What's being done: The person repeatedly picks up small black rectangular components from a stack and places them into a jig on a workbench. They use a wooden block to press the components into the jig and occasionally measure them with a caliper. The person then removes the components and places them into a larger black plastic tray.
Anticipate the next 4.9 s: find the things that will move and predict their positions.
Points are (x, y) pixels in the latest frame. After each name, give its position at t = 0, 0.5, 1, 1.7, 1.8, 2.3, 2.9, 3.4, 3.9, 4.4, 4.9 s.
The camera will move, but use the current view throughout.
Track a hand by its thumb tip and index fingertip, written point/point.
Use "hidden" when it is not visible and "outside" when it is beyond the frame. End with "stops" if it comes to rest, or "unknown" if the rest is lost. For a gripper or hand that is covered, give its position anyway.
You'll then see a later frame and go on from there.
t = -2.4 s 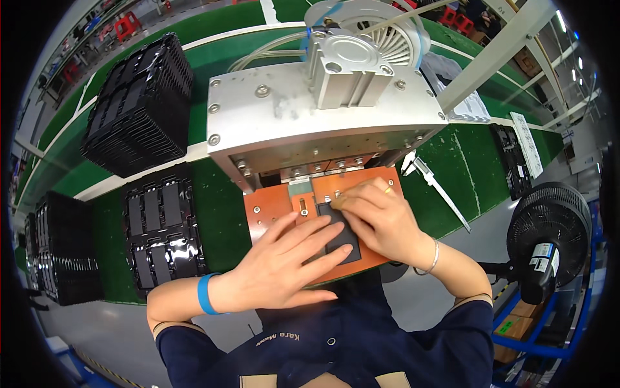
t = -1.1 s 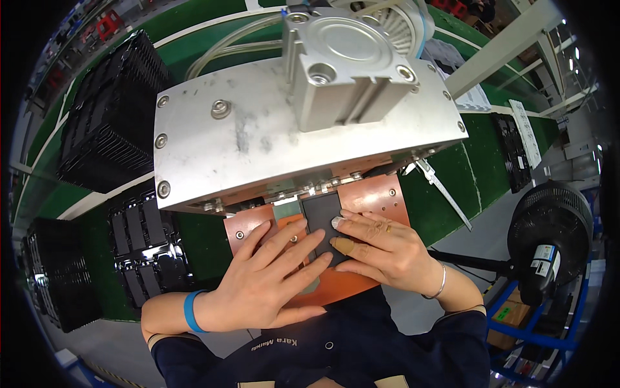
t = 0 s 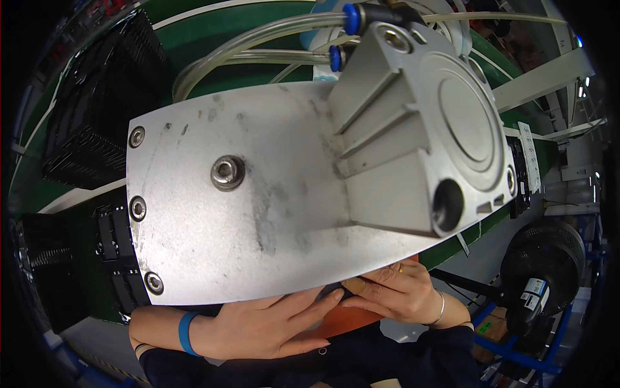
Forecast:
flat black rectangular battery cell: (334, 288) hidden hidden hidden hidden hidden hidden hidden (335, 257) (367, 291) (265, 313)
silver digital caliper: (463, 244) (463, 244) (463, 244) (463, 244) (463, 244) (463, 244) (463, 244) (463, 244) (463, 244) (463, 244) (442, 206)
left hand: (320, 345)/(330, 300) (322, 346)/(338, 300) (321, 345)/(336, 298) (321, 342)/(336, 298) (322, 342)/(336, 298) (322, 342)/(338, 297) (322, 342)/(337, 297) (321, 341)/(333, 299) (319, 335)/(334, 295) (296, 327)/(312, 323) (281, 315)/(285, 303)
right hand: (350, 304)/(349, 279) (352, 299)/(353, 276) (352, 300)/(351, 277) (352, 301)/(351, 277) (351, 302)/(351, 278) (352, 301)/(352, 278) (352, 302)/(352, 278) (352, 302)/(351, 279) (377, 283)/(372, 234) (381, 298)/(391, 285) (441, 213)/(451, 193)

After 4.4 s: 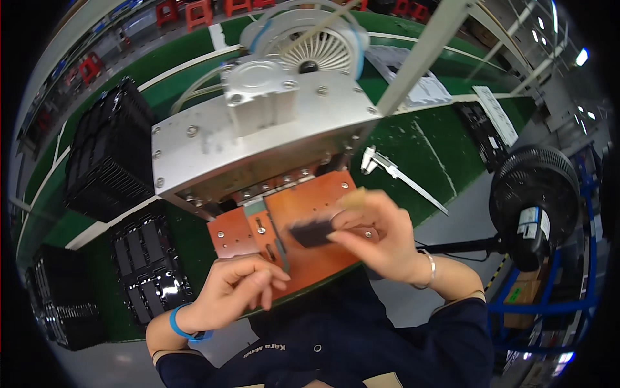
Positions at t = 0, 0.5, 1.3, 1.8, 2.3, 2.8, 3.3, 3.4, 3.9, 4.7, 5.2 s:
flat black rectangular battery cell: (314, 233) (234, 255) (243, 255) (243, 257) (243, 256) (242, 254) (243, 250) (244, 251) (168, 283) (177, 281) (169, 288)
silver digital caliper: (397, 175) (398, 175) (359, 211) (335, 219) (335, 217) (335, 230) (337, 228) (336, 228) (419, 166) (396, 172) (396, 180)
left hand: (264, 274)/(282, 276) (249, 260)/(255, 258) (257, 256)/(257, 249) (260, 257)/(266, 249) (258, 256)/(261, 249) (257, 254)/(250, 247) (261, 251)/(253, 243) (260, 253)/(253, 246) (165, 294)/(159, 280) (137, 306)/(129, 308) (111, 315)/(106, 300)
right hand: (332, 240)/(330, 222) (400, 181)/(400, 159) (371, 224)/(378, 192) (347, 229)/(350, 199) (346, 227)/(351, 197) (347, 238)/(350, 211) (345, 237)/(350, 208) (348, 238)/(353, 208) (419, 177)/(424, 159) (395, 177)/(403, 159) (344, 233)/(342, 214)

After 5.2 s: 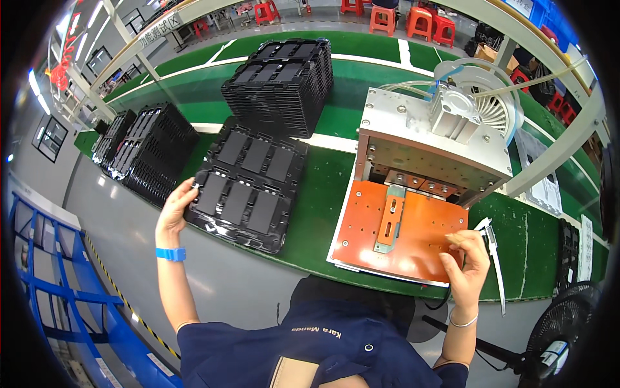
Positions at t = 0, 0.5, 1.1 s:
flat black rectangular battery cell: (263, 210) (238, 125) (277, 78)
black plastic tray of cells: (248, 182) (224, 100) (270, 66)
left hand: (193, 190)/(198, 178) (168, 111)/(176, 103) (225, 75)/(224, 76)
right hand: (439, 257)/(448, 241) (430, 256)/(438, 240) (427, 260)/(435, 248)

